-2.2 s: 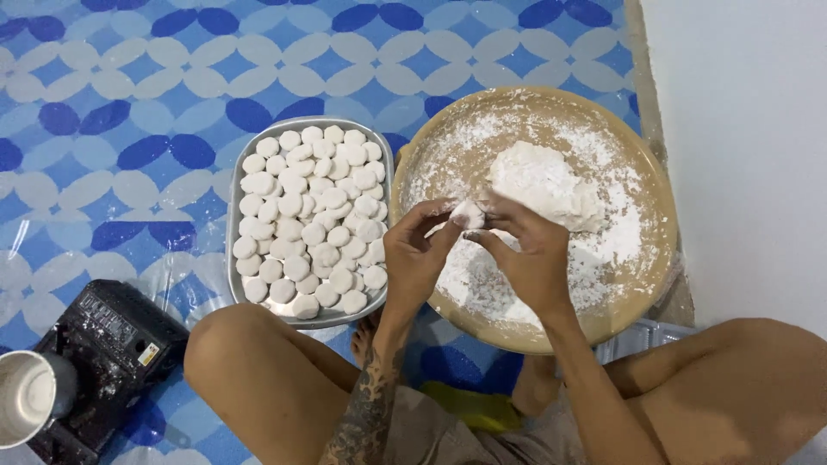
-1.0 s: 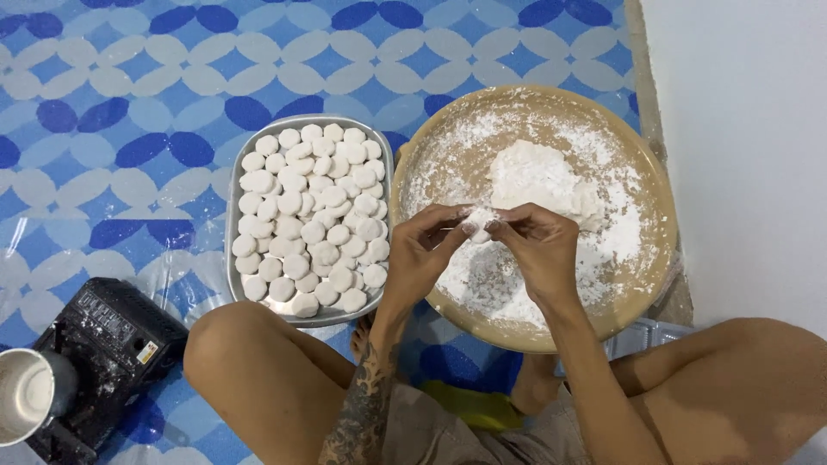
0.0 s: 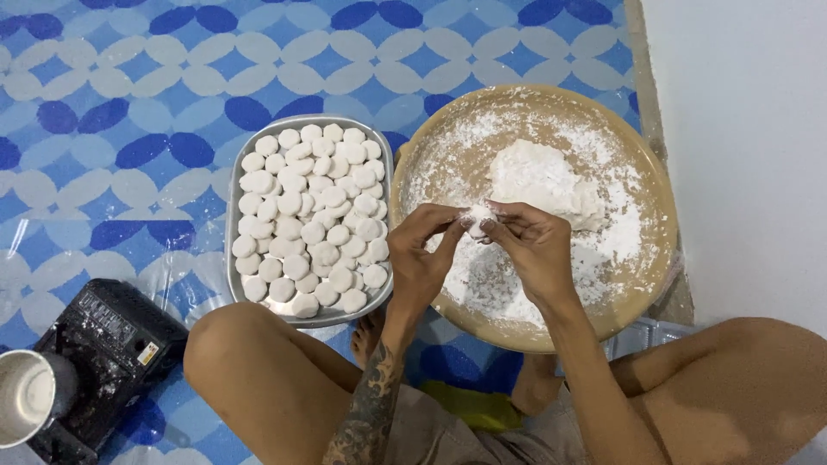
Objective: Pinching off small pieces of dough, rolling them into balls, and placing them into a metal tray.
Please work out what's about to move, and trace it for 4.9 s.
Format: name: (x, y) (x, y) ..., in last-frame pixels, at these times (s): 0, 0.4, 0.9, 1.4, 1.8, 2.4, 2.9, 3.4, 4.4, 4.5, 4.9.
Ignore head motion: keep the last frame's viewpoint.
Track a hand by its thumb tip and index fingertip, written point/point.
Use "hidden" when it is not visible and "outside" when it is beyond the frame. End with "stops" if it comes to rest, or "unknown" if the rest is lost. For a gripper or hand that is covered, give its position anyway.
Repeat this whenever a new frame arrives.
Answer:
small white dough piece: (477, 218) (474, 214) (474, 223) (473, 217) (478, 211) (470, 211) (471, 209) (466, 212) (432, 221) (419, 222) (307, 238)
left hand: (464, 221)/(466, 210) (468, 223)/(458, 203) (470, 230)/(462, 220) (467, 222)/(459, 211) (468, 221)/(466, 209) (464, 221)/(455, 197) (462, 221)/(457, 197) (461, 220)/(459, 205) (426, 229)/(422, 208) (412, 229)/(407, 207) (299, 250)/(289, 234)
right hand: (482, 225)/(489, 210) (484, 220)/(490, 212) (477, 226)/(482, 216) (477, 224)/(491, 193) (482, 220)/(493, 196) (473, 223)/(483, 208) (480, 218)/(496, 202) (471, 227)/(486, 207) (438, 221)/(441, 214) (427, 218)/(430, 215) (316, 236)/(320, 226)

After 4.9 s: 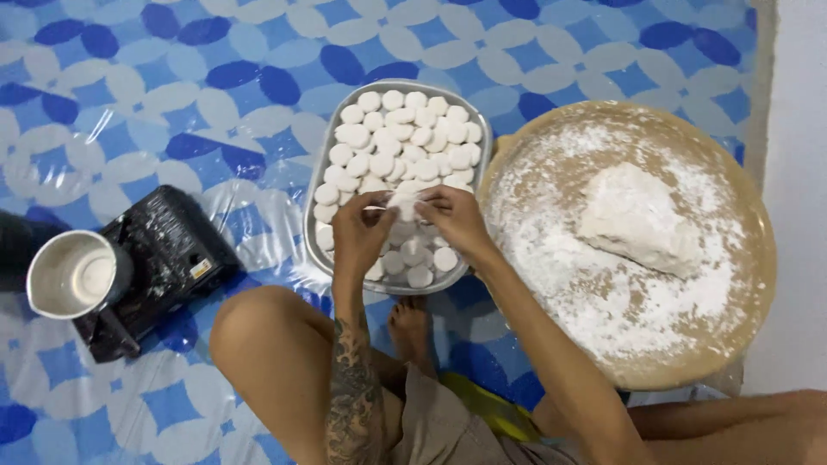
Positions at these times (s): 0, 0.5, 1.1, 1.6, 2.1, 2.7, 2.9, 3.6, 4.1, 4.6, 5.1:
small white dough piece: (404, 201) (350, 212) hidden hidden hidden hidden hidden hidden hidden hidden hidden
small white dough piece: hidden hidden hidden hidden hidden hidden hidden (580, 238) (559, 224) (578, 244) (537, 244)
left hand: (396, 211)/(390, 193) (337, 218)/(333, 213) (586, 264)/(600, 238) (633, 253)/(637, 226) (616, 234)/(616, 230) (619, 249)/(634, 217) (605, 240)/(610, 231) (579, 248)/(580, 235) (564, 235)/(569, 211) (545, 253)/(549, 200) (522, 240)/(522, 200)
right hand: (414, 202)/(417, 194) (358, 217)/(358, 204) (635, 257)/(637, 227) (644, 261)/(651, 234) (658, 245)/(655, 243) (649, 240)/(649, 237) (651, 239)/(654, 238) (647, 241)/(648, 234) (609, 238)/(606, 217) (562, 252)/(567, 233) (544, 262)/(534, 249)

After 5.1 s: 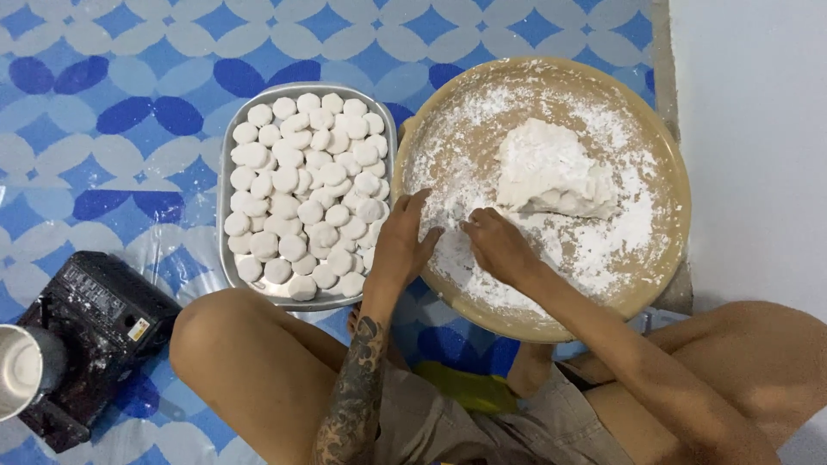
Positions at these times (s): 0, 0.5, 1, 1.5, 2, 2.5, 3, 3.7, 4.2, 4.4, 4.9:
small white dough piece: (467, 223) (474, 220) (479, 221) (464, 223) (455, 214) (486, 206) (477, 209) (469, 213) stops
left hand: (439, 229)/(429, 189) (431, 232)/(426, 196) (435, 232)/(432, 200) (435, 233)/(431, 207) (447, 224)/(444, 203) (479, 220)/(481, 202) (468, 219)/(471, 198) (439, 222)/(434, 187) (437, 221)/(437, 191) (437, 222)/(437, 192) (440, 224)/(441, 197)
right hand: (477, 240)/(465, 229) (467, 231)/(474, 215) (480, 230)/(477, 221) (463, 226)/(459, 213) (461, 226)/(467, 210) (488, 211)/(498, 200) (490, 213)/(494, 205) (468, 208)/(472, 205) (473, 215)/(470, 200) stops

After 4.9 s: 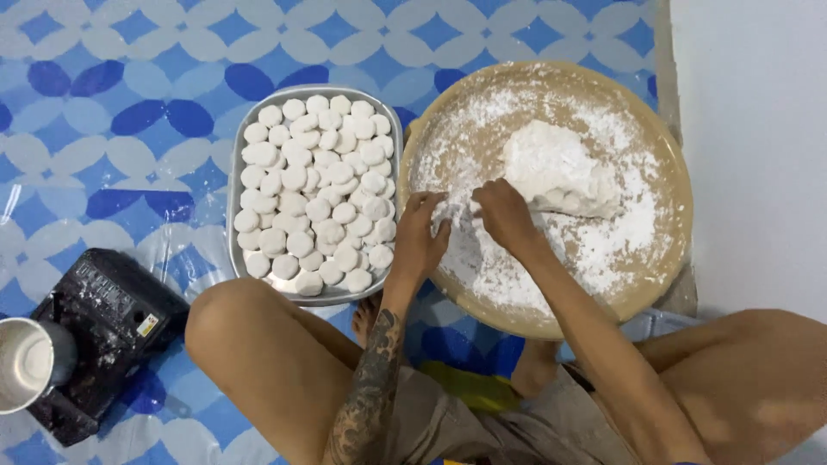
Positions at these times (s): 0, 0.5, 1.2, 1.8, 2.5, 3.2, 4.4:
small white dough piece: (473, 205) (473, 212) (482, 200) (477, 200) (481, 196) (484, 192) (485, 188)
left hand: (445, 220)/(446, 193) (447, 216)/(450, 191) (481, 208)/(472, 203) (473, 205)/(471, 189) (472, 205)/(466, 196) (478, 203)/(470, 191) (475, 195)/(478, 189)
right hand: (481, 213)/(476, 203) (477, 216)/(478, 212) (492, 197)/(500, 190) (478, 207)/(487, 193) (487, 201)/(493, 192) (490, 197)/(502, 186) (490, 195)/(505, 178)

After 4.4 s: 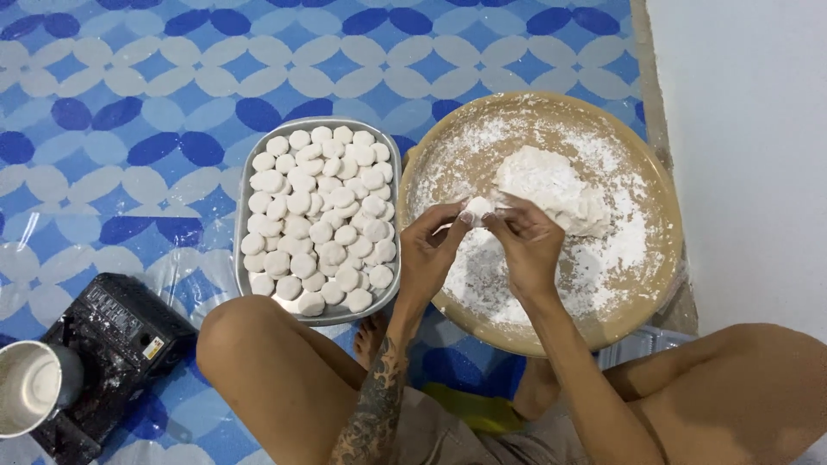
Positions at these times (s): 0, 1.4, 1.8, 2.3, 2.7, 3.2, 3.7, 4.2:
small white dough piece: (477, 209) (479, 212) (472, 212) (464, 210) (457, 214) (439, 215) (427, 223) (417, 219)
left hand: (467, 216)/(469, 210) (472, 219)/(467, 208) (464, 220)/(457, 210) (455, 213)/(452, 206) (451, 222)/(446, 205) (425, 220)/(420, 204) (419, 228)/(415, 218) (410, 221)/(410, 206)
right hand: (482, 216)/(495, 200) (488, 210)/(500, 201) (481, 214)/(489, 202) (473, 218)/(479, 203) (466, 217)/(472, 204) (449, 216)/(455, 204) (437, 222)/(444, 211) (431, 226)/(439, 211)

